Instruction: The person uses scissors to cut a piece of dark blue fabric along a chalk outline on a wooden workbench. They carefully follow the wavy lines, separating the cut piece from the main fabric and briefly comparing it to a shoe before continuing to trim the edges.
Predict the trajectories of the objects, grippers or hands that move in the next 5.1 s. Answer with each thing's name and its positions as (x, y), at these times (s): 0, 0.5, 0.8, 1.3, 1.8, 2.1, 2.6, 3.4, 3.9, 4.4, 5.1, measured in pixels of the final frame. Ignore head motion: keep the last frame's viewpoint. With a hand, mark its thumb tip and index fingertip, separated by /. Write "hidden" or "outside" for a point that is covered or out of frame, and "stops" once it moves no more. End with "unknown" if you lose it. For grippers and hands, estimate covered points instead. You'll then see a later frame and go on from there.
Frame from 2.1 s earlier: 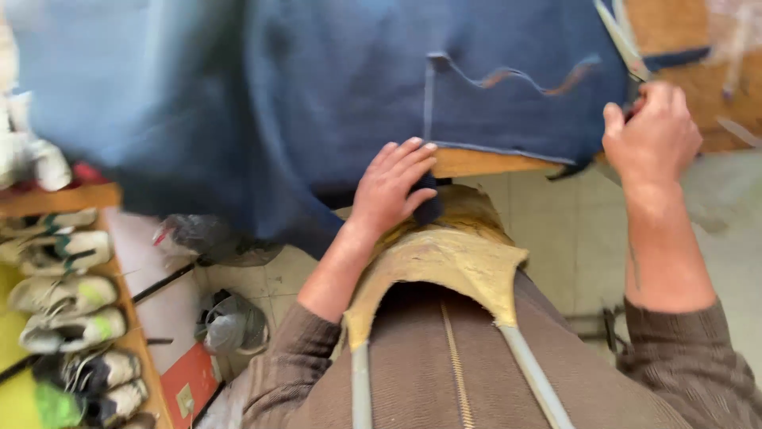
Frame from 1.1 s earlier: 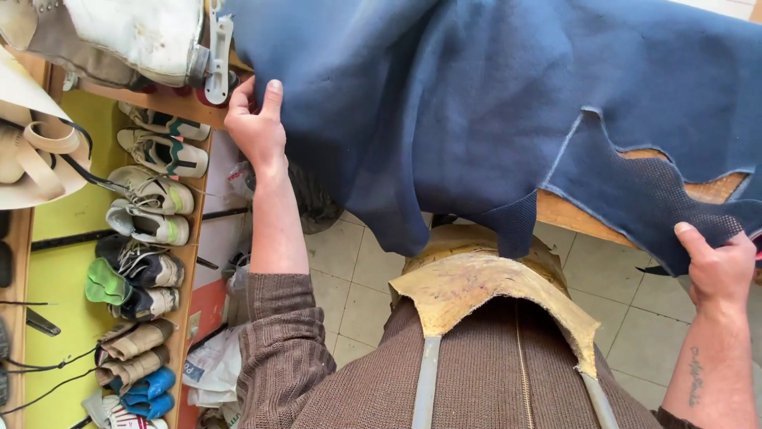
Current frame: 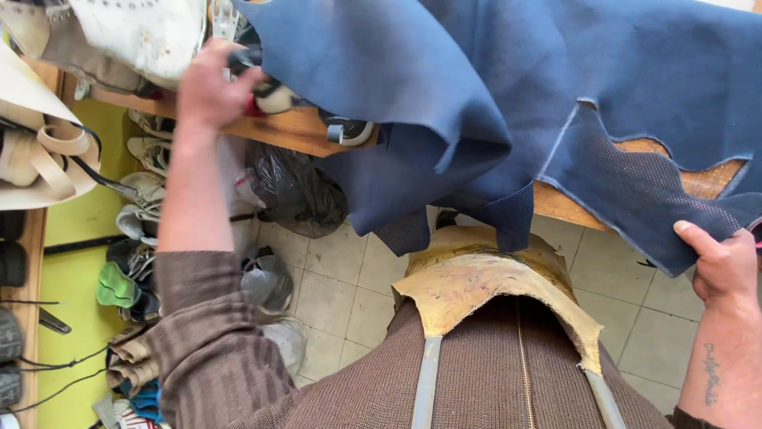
wavy-edged blue fabric piece: (637, 197) (654, 188) (708, 209) (731, 204) (729, 180) (687, 179) (678, 189) (662, 180) (660, 179) (646, 181) (661, 175)
navy sneaker with white stripes: (264, 83) (391, 102) (630, 172) (631, 176) (609, 174) (615, 172) (598, 164) (556, 159) (551, 159) (537, 157) (535, 149)
left hand: (264, 71)/(254, 63) (409, 159)/(418, 60) (675, 189)/(657, 153) (672, 182)/(661, 170) (692, 155)/(676, 153) (712, 178)/(698, 162) (678, 173)/(704, 161) (633, 167)/(676, 124) (626, 171)/(670, 129) (619, 165)/(665, 123) (635, 168)/(653, 127)
right hand: (678, 219)/(687, 205) (670, 223)/(680, 210) (699, 218)/(710, 203) (726, 224)/(715, 222) (709, 213)/(719, 189) (647, 227)/(683, 189) (680, 207)/(687, 178) (633, 217)/(687, 170) (662, 205)/(690, 166) (607, 221)/(692, 159) (685, 215)/(684, 195)

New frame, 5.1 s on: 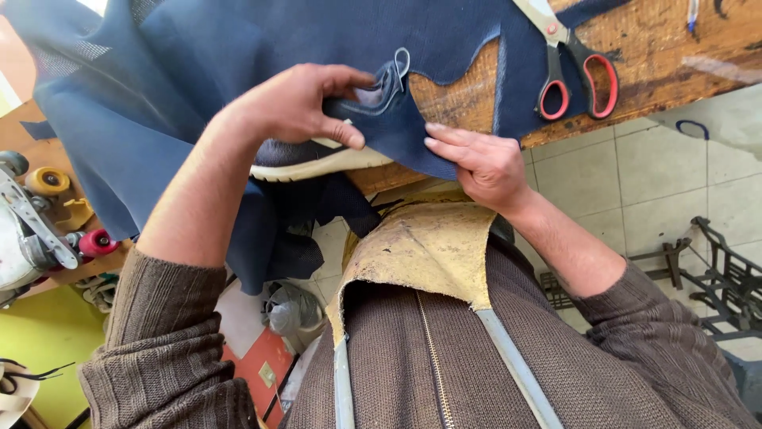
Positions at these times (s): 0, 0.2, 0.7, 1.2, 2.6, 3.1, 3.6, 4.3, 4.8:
red and black handled scissors: (561, 40) (561, 40) (561, 40) (564, 87) outside outside outside (515, 88) (562, 145)
wavy-edged blue fabric piece: (399, 129) (451, 104) (429, 112) (429, 112) (386, 111) (389, 107) (381, 109) (406, 126) (424, 110)
navy sneaker with white stripes: (316, 149) (323, 125) (541, 0) hidden outside outside outside outside hidden
left hand: (361, 146)/(374, 79) (332, 142)/(335, 105) outside unknown
right hand: (449, 146)/(429, 135) (482, 129)/(478, 140) (584, 113)/(595, 98) (567, 113)/(584, 104) outside unknown

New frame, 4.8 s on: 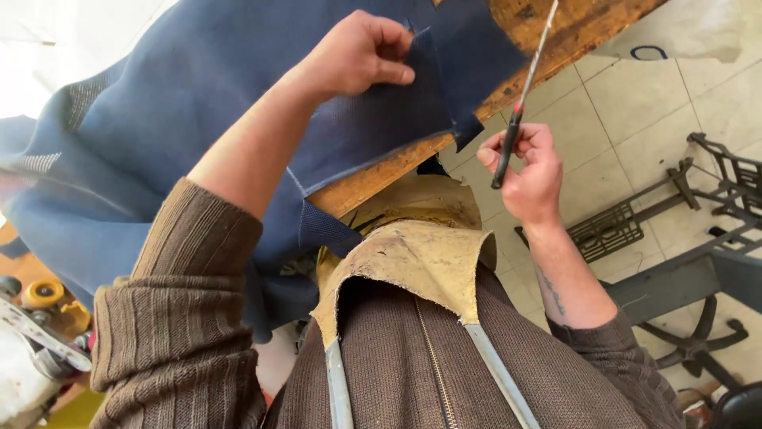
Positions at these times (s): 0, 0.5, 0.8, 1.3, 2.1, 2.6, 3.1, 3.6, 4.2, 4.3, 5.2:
red and black handled scissors: (517, 113) (377, 257) (356, 255) (347, 256) (334, 236) (327, 233) (323, 231) (326, 231) (319, 219) (321, 220) (312, 214)
large dark blue fabric sheet: (190, 113) (190, 113) (147, 192) (147, 208) (152, 208) (157, 206) (157, 203) (159, 207) (157, 208) stops
wavy-edged blue fabric piece: (375, 119) (351, 140) stops
left hand: (414, 81)/(400, 67) (267, 144)/(246, 134) (304, 220)/(297, 197) (295, 206)/(282, 200) (281, 201)/(277, 200) (280, 201)/(278, 199) (280, 201)/(278, 200) (282, 200)/(280, 199) (277, 198)/(276, 198) (277, 196)/(273, 193) (266, 197)/(270, 200)
right hand: (481, 150)/(504, 138) (368, 294)/(380, 281) (347, 295)/(364, 288) (342, 293)/(362, 291) (330, 275)/(347, 272) (321, 270)/(338, 267) (317, 268)/(333, 264) (319, 267)/(336, 265) (312, 258)/(330, 256) (315, 259)/(331, 257) (303, 253)/(325, 255)

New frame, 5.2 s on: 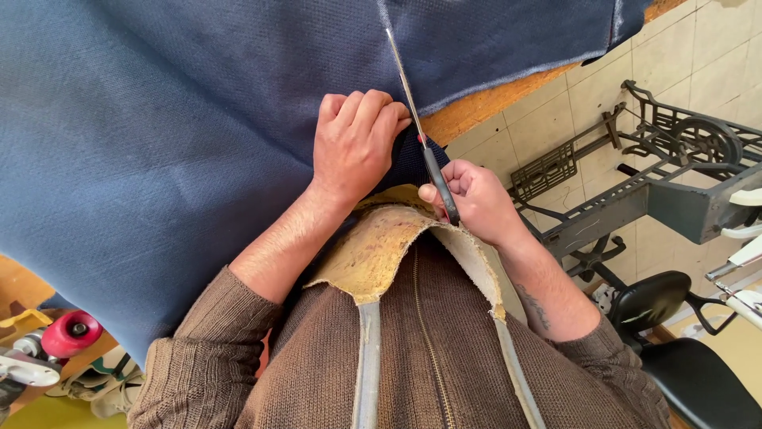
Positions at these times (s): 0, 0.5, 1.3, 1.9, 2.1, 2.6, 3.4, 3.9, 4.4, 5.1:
red and black handled scissors: (424, 141) (421, 130) (416, 118) (413, 100) (412, 100) (408, 83) (508, 188) outside outside outside
large dark blue fabric sheet: (208, 119) (200, 73) (160, 65) (144, 70) (141, 73) (154, 75) (143, 141) (534, 73) (596, 129) (596, 129)
wavy-edged blue fabric piece: (506, 42) (506, 42) (506, 42) (506, 42) (506, 42) (506, 42) (506, 42) (520, 16) (540, 63) (555, 90)
left hand: (407, 111)/(399, 116) (408, 113)/(404, 117) (409, 115)/(402, 119) (405, 117)/(405, 119) (404, 118)/(404, 120) (402, 119)/(402, 121) (411, 126)/(396, 126) (487, 95)/(491, 51) (508, 142)/(510, 110) (484, 139)/(477, 146)
right hand: (418, 192)/(435, 193) (416, 182)/(431, 182) (410, 171)/(429, 174) (407, 150)/(425, 158) (406, 150)/(426, 156) (401, 134)/(419, 142) (509, 234)/(516, 217) outside outside (698, 87)/(652, 104)

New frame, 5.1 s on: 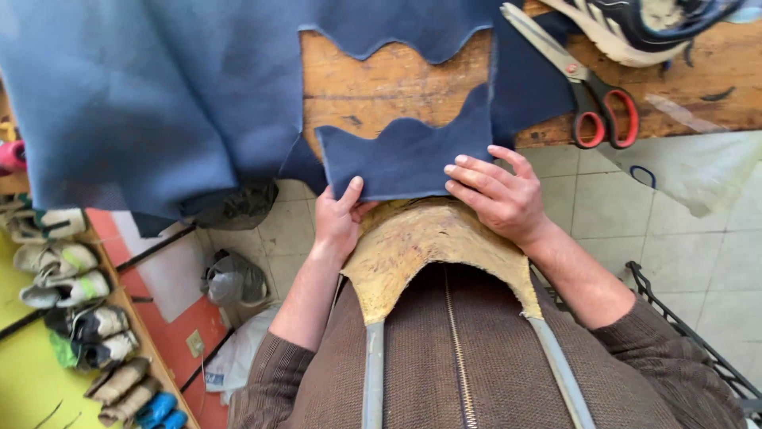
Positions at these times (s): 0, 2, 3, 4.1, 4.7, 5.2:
red and black handled scissors: (579, 75) (579, 75) (579, 75) (588, 80) (637, 27) (589, 16)
wavy-edged blue fabric piece: (405, 157) (261, 118) (205, 107) (221, 84) (256, 72) (284, 82)
small white chalk stick: hidden hidden (342, 140) (586, 112) (630, 46) (648, 20)
left hand: (358, 175)/(354, 180) (208, 135)/(196, 129) (141, 110)/(140, 97) (187, 84)/(186, 76) (247, 78)/(237, 74) (274, 88)/(259, 72)
right hand: (464, 185)/(443, 188) (709, 102)/(709, 76) (334, 132)/(320, 143) (558, 112)/(601, 87) (601, 32)/(637, 45) (666, 5)/outside

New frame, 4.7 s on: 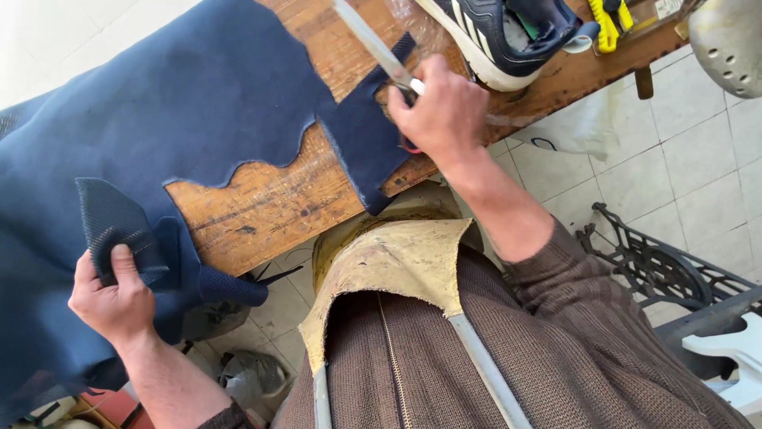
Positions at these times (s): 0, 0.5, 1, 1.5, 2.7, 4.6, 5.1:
red and black handled scissors: (402, 79) (359, 86) stops
wavy-edged blue fabric piece: (125, 232) (157, 226) (162, 235) (174, 228) stops
small white chalk stick: (417, 86) (425, 57) (430, 55) (436, 52) hidden (294, 251) (410, 284)
crumpled clear plastic wrapper: (414, 21) (414, 21) (414, 21) (412, 21) (390, 201) (271, 221) (374, 294)
strip of clear tape: (490, 115) (490, 115) (490, 115) (490, 115) (490, 115) hidden (423, 219)
left hand: (116, 243)/(109, 242) (148, 237)/(130, 229) (174, 236)/(115, 212) (211, 238)/(96, 193) (399, 217)/(406, 179) (291, 204)/(298, 213) (383, 295)/(395, 242)
right hand: (390, 84)/(421, 84) (429, 43)/(432, 28) (424, 45)/(439, 30) (430, 43)/(444, 42) (395, 214)/(399, 208) unknown

